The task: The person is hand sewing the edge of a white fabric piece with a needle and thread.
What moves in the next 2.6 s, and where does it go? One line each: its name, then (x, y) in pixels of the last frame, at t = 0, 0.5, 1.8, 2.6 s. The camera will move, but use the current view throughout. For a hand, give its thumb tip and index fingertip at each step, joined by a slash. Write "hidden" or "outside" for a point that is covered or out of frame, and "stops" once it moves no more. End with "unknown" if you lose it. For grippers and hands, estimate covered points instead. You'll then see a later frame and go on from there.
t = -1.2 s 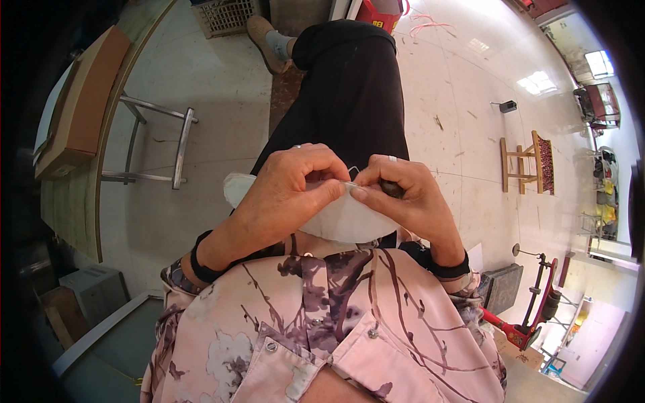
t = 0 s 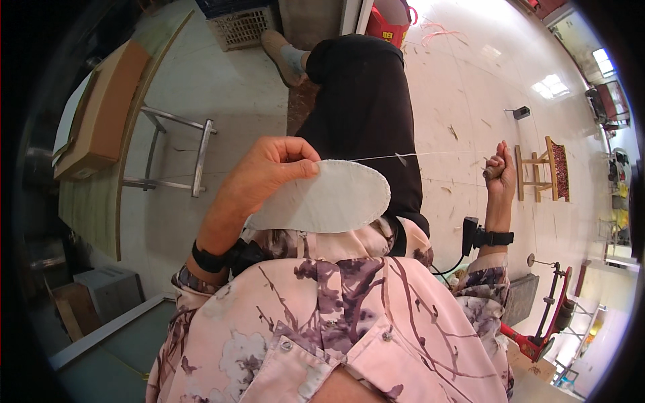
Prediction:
white oval fabric piece: (321, 197) (318, 201) (363, 187) (363, 187)
needle with white thread: (418, 154) (407, 162) (472, 147) (469, 154)
left hand: (316, 169)/(316, 169) (311, 178)/(309, 178) (465, 134)/(466, 130) (476, 146)/(473, 150)
right hand: (505, 148)/(501, 142) (499, 156)/(497, 152) (507, 114)/(484, 106) (510, 122)/(489, 111)

